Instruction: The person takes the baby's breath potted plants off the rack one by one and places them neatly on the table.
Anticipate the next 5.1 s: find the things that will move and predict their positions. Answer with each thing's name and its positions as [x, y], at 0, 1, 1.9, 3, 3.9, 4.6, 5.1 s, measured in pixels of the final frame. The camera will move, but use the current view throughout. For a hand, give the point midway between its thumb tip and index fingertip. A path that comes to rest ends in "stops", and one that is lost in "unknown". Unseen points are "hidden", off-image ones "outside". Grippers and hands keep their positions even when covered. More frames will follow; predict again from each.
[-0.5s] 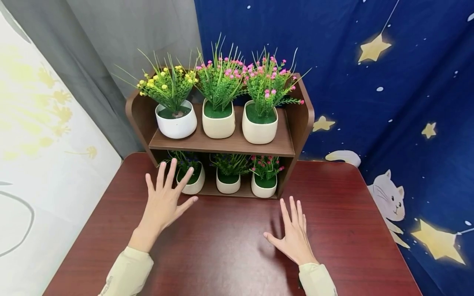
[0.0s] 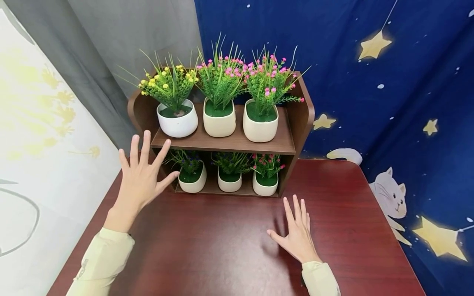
left hand: [168, 159] [144, 126] [141, 103] [135, 101] stops
right hand: [273, 216] [273, 218] [274, 220] [268, 219] [249, 206] [229, 189] [215, 174]

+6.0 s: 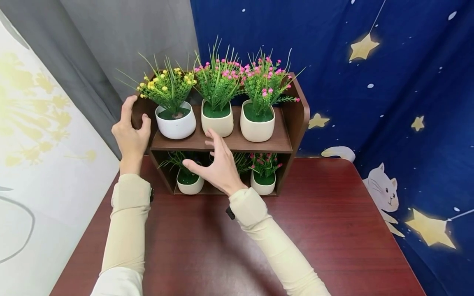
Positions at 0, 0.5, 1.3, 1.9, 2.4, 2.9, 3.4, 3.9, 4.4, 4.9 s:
yellow-flowered plant in round white pot: [173, 108] [173, 108] [174, 107] [173, 108] [169, 117] [183, 143] [231, 181] [288, 205] [314, 198] [318, 186]
right hand: [191, 144] [177, 125] [172, 112] [172, 113] [171, 126] [185, 151] [231, 187] [286, 212] [313, 207] [316, 195]

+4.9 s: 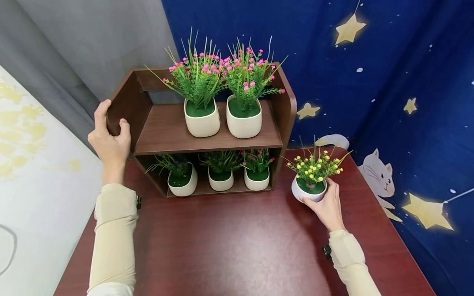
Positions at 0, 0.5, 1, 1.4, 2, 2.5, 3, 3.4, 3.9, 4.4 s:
yellow-flowered plant in round white pot: [311, 180] [304, 168] [295, 161] [292, 163] stops
right hand: [310, 188] [302, 177] [294, 170] [289, 171] [288, 173] [296, 176] [299, 177] [278, 174] [230, 163] [204, 143]

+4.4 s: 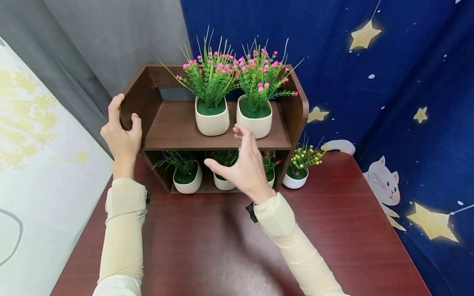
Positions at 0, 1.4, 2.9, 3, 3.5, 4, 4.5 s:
pink-flowered plant in cream pot: [212, 99] [211, 99] [213, 120] [214, 124] [225, 146] [248, 176] [278, 206]
right hand: [216, 142] [207, 112] [214, 137] [216, 141] [230, 163] [251, 193] [280, 222]

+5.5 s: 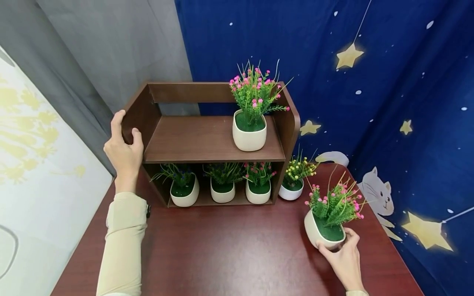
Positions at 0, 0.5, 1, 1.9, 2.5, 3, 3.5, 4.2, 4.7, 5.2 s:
pink-flowered plant in cream pot: [328, 220] [334, 204] [327, 189] [322, 185] stops
right hand: [329, 238] [334, 220] [326, 205] [321, 201] [329, 209] [325, 202] [303, 193] [275, 177] [259, 155] [254, 141]

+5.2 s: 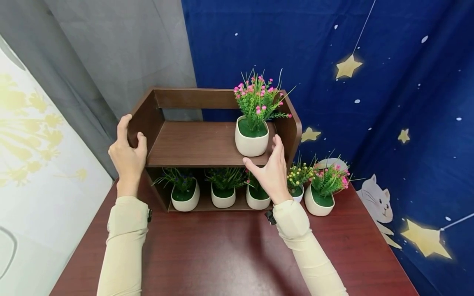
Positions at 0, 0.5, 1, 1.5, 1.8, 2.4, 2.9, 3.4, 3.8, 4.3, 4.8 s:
pink-flowered plant in cream pot: [253, 121] [254, 120] [254, 120] [259, 127] [274, 147] [310, 191] [340, 217] [345, 219] [348, 218] [348, 213] [346, 205]
right hand: [256, 146] [250, 134] [250, 133] [255, 146] [268, 165] [303, 209] [337, 232] [343, 235] [346, 233] [346, 229] [346, 219]

